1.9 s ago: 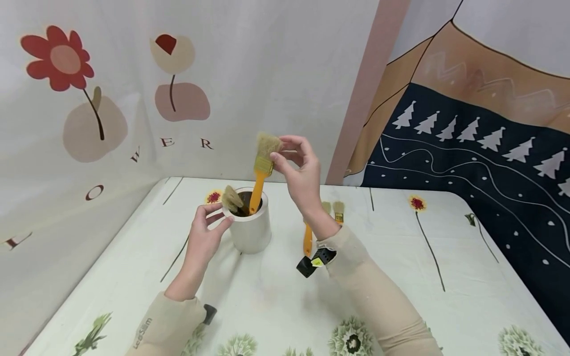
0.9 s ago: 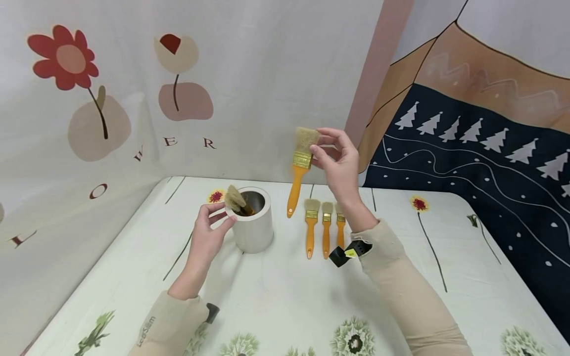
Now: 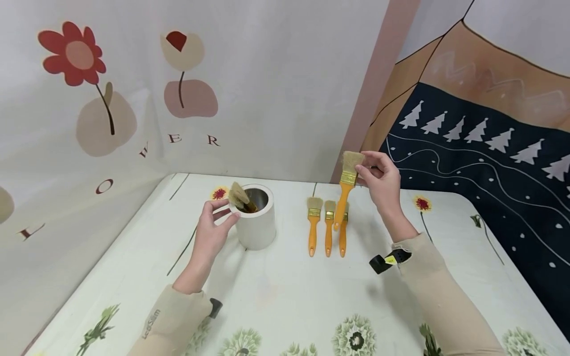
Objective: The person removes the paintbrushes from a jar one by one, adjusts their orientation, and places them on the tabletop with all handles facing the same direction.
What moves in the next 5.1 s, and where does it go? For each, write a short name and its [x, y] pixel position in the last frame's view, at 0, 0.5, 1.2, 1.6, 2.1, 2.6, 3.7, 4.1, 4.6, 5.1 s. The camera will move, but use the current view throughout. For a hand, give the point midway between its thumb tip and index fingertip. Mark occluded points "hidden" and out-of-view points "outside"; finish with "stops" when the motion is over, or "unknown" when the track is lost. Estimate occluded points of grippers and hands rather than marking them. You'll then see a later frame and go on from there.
wide orange-handled paintbrush: [346, 188] [354, 203] [361, 211] [362, 215] [360, 220] stops
right hand: [353, 159] [358, 174] [363, 183] [363, 189] [360, 197] [357, 201] [358, 193] [338, 185] [300, 179] [262, 185]

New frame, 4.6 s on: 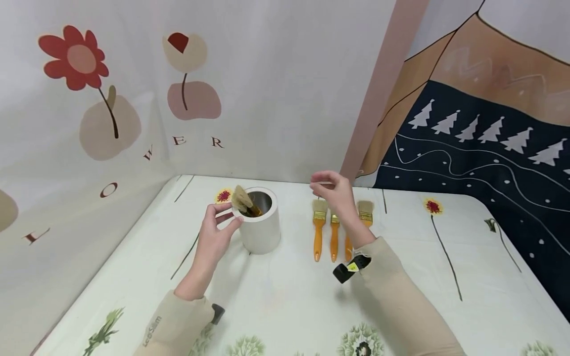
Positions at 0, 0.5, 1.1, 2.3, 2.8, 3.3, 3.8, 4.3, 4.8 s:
wide orange-handled paintbrush: [244, 198] [244, 198] [244, 198] [247, 198] [249, 198] [254, 199] [261, 186] [288, 163] [322, 157]
right hand: [304, 181] [266, 188] [237, 201] [240, 195] [243, 196] [248, 187] [262, 166] [295, 139] [331, 133]

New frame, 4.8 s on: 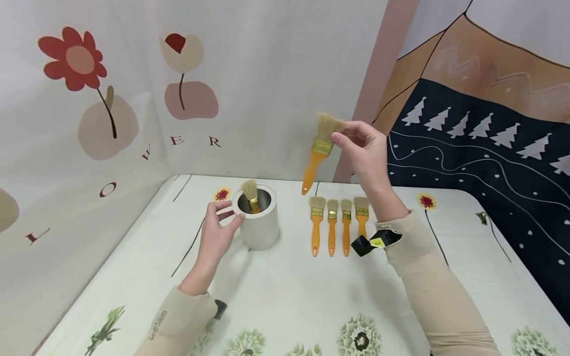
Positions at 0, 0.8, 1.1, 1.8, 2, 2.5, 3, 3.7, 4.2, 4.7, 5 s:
wide orange-handled paintbrush: [319, 154] [370, 173] [379, 185] [384, 207] [382, 213] [382, 219] stops
right hand: [327, 130] [377, 150] [385, 161] [383, 184] [382, 193] [381, 202] [381, 206] [372, 193] [329, 184] [276, 182] [251, 181]

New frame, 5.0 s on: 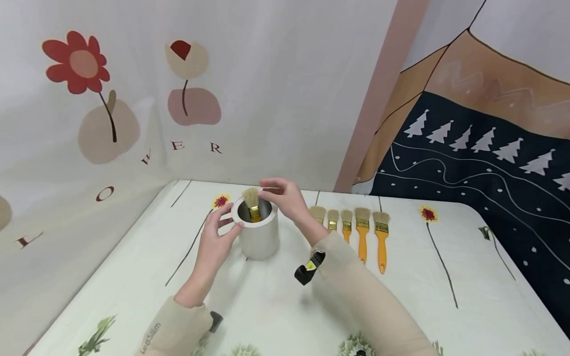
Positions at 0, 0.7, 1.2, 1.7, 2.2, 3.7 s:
narrow orange-handled paintbrush: [255, 213] [248, 211] [255, 205] [280, 174] [349, 169] [405, 221]
right hand: [251, 188] [238, 197] [242, 187] [281, 145] [357, 138] [408, 193]

